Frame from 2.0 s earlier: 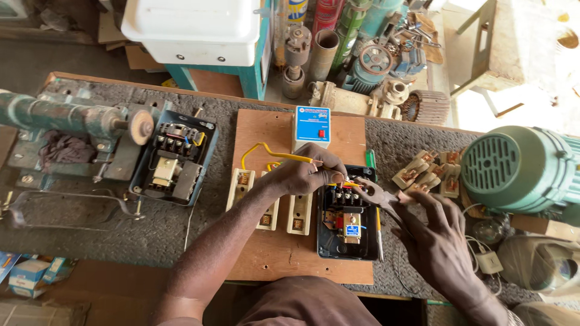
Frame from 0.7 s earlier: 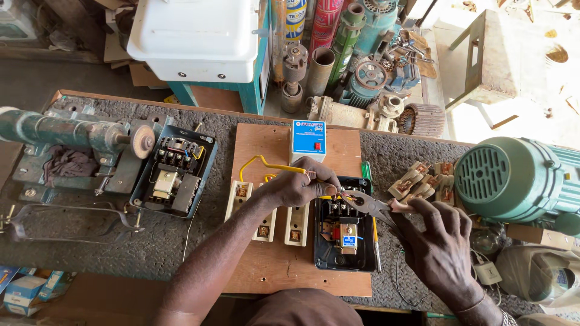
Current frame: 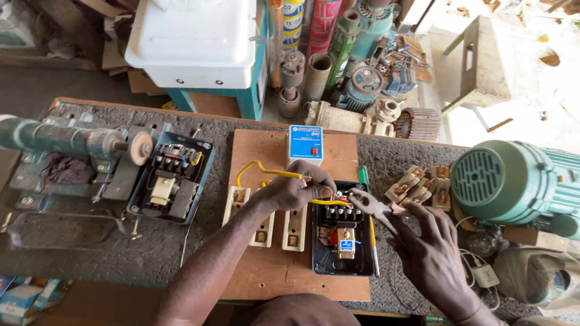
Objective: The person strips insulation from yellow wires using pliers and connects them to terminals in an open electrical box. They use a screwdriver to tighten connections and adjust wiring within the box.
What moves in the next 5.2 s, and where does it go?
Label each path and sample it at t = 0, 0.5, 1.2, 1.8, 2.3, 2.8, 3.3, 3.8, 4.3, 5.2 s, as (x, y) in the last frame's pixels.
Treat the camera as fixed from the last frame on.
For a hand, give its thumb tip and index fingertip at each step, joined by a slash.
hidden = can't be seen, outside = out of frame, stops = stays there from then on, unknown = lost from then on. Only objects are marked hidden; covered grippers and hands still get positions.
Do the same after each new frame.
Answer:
pliers with pink handle: (378, 210) (370, 216) (377, 212) (371, 227) (374, 213) (376, 236) (417, 214) (408, 220) stops
yellow wire: (272, 171) (268, 172) (267, 172) (263, 172) (266, 172) (263, 172) (248, 140) (252, 141) (228, 156) (228, 156)
yellow wire: (317, 201) (317, 201) (317, 201) (317, 201) (317, 201) (317, 201) (317, 201) (230, 163) (221, 171) (221, 171)
yellow wire: hidden hidden hidden hidden hidden hidden (297, 185) (269, 168) (240, 162) (256, 152)
left hand: (329, 195)/(332, 194) (334, 196)/(337, 195) (332, 196)/(335, 193) (334, 193)/(336, 190) (333, 192)/(337, 190) (340, 200)/(343, 197) (302, 131)/(303, 117) (291, 155)/(286, 133) (283, 183)/(283, 173) (306, 222)/(311, 212)
right hand: (389, 242)/(392, 215) (390, 241)/(392, 221) (396, 234)/(393, 209) (387, 263)/(369, 253) (392, 233)/(391, 209) (399, 238)/(382, 257) (412, 239)/(414, 235) (400, 245)/(413, 231) (355, 191)/(357, 181) (344, 202)/(351, 189)

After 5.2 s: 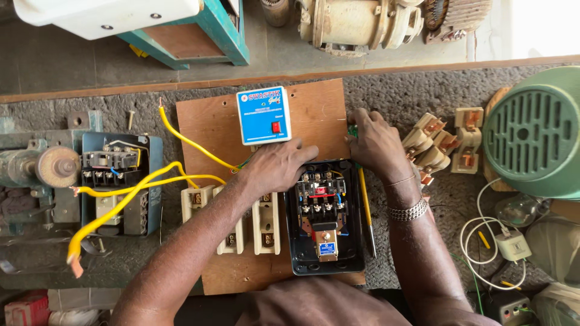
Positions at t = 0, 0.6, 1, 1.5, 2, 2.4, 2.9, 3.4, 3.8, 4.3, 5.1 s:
yellow screwdriver with green handle: (364, 192) (364, 192) (365, 189) (497, 145) (307, 236) (296, 220) (281, 186) (281, 137) (256, 202) (385, 147) (371, 169)
black rubber grommet ring: hidden hidden hidden hidden (281, 105) (266, 102) (260, 106) (253, 110) (248, 113) (262, 132) (285, 189)
left hand: (302, 170)/(305, 158) (301, 156)/(300, 153) (297, 149)/(292, 143) (272, 118)/(273, 112) (278, 108)/(289, 91) (263, 105)/(269, 92) (241, 99)/(247, 88) (261, 97)/(266, 88) (244, 106)/(244, 98) (253, 126)/(259, 121) (275, 189)/(281, 180)
right hand: (346, 138)/(354, 120) (343, 131)/(350, 112) (343, 123)/(349, 106) (515, 155)/(529, 132) (346, 235)/(347, 203) (339, 223)/(337, 190) (337, 203)/(327, 171) (339, 151)/(324, 124) (315, 203)/(307, 176) (401, 179)/(404, 160) (294, 189)/(291, 182)

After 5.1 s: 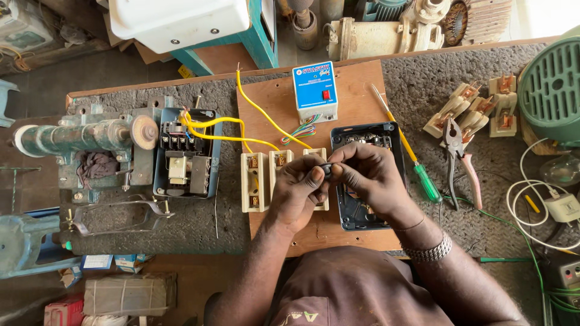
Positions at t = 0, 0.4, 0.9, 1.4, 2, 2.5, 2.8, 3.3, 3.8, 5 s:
black rubber grommet ring: (326, 169) (326, 162) (330, 168) (318, 163) (321, 156) (322, 154) (323, 159) (325, 166) (326, 174) (327, 173)
left hand: (318, 169)/(322, 162) (322, 161)/(326, 164) (333, 164)/(326, 169) (311, 161)/(314, 164) (314, 162)/(315, 156) (309, 165)/(315, 159) (311, 169)/(312, 166) (319, 173)/(319, 173) (320, 166)/(321, 173) (324, 170)/(320, 176)
right hand: (335, 169)/(332, 164) (339, 171)/(334, 157) (339, 167)/(342, 160) (390, 114)/(385, 115) (328, 163)/(329, 156) (325, 168)/(326, 153) (322, 178)/(322, 158) (328, 182)/(327, 166) (335, 181)/(335, 172) (333, 180)/(328, 162)

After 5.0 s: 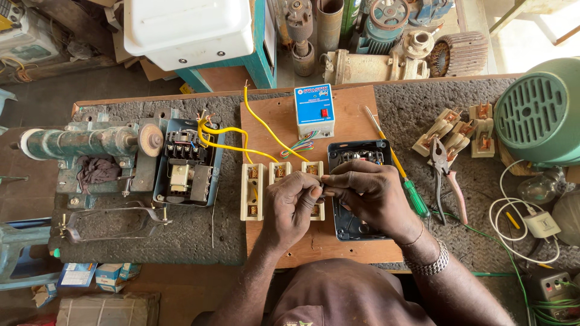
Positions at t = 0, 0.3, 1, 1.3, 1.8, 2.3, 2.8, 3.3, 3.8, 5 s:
black rubber grommet ring: (324, 187) (323, 185) (323, 178) (324, 181) (326, 185) (323, 181) (328, 183) (331, 185) (327, 179) (339, 171)
left hand: (321, 185)/(316, 190) (315, 175)/(318, 184) (319, 181)/(317, 181) (316, 185)/(324, 192) (315, 187)/(318, 190) (321, 183)/(317, 187) (323, 177)/(319, 186) (324, 188)/(325, 191) (317, 183)/(316, 186) (336, 177)/(335, 158)
right hand: (329, 194)/(325, 177) (325, 188)/(325, 173) (326, 178)/(330, 171) (327, 196)/(326, 184) (423, 110)/(429, 93) (333, 194)/(330, 176) (331, 200)/(328, 179) (345, 175)/(339, 179) (420, 118)/(413, 113) (356, 166)/(349, 165)

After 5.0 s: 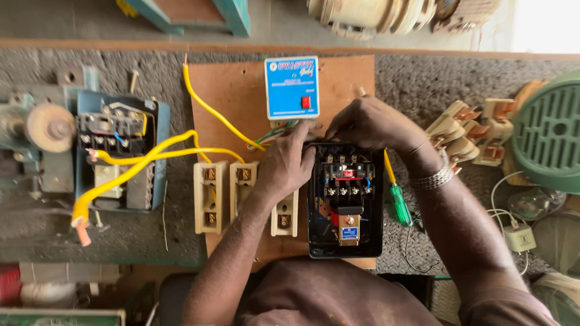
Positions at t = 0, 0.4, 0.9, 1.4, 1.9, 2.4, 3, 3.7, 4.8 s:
yellow screwdriver with green handle: (389, 166) (389, 166) (389, 166) (389, 166) (389, 166) (389, 166) (389, 166) hidden (417, 165)
yellow wire: (150, 156) (150, 156) (150, 156) (150, 156) (150, 156) (150, 156) (150, 156) (92, 160) (176, 201)
left hand: (313, 149)/(314, 126) (310, 149)/(313, 134) (309, 145)/(317, 136) (306, 139)/(316, 133) (314, 133)/(323, 115) (316, 133)/(330, 112) (316, 131)/(340, 104) (220, 95)/(191, 83) (317, 177)/(323, 172)
right hand: (338, 137)/(330, 134) (357, 154)/(326, 141) (343, 144)/(329, 138) (340, 139)/(330, 136) (344, 131)/(332, 119) (351, 119)/(343, 106) (355, 98)/(349, 92) (355, 94)/(349, 90) (459, 236)/(467, 212)

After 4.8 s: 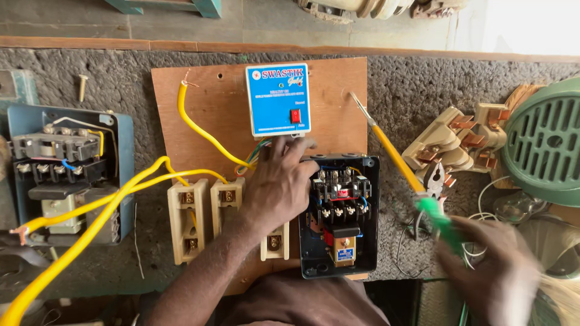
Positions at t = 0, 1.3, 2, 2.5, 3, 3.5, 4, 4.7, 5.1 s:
yellow screwdriver with green handle: (405, 170) (445, 219) (438, 223) (423, 220) (402, 215) (394, 205) (379, 193) (378, 196) (366, 213)
left hand: (300, 180)/(307, 174) (327, 173)/(335, 170) (328, 171)/(336, 168) (329, 172)/(337, 168) (327, 169)/(335, 165) (320, 168)/(329, 161) (320, 163)/(330, 159) (324, 164)/(332, 161) (319, 158)/(328, 154)
right hand: (443, 238)/(452, 214) (552, 268)/(524, 257) (533, 302)/(537, 285) (490, 302)/(480, 275) outside/(460, 280) (562, 302)/(499, 277) (541, 277)/(492, 230) outside/(495, 250) (425, 244)/(436, 236)

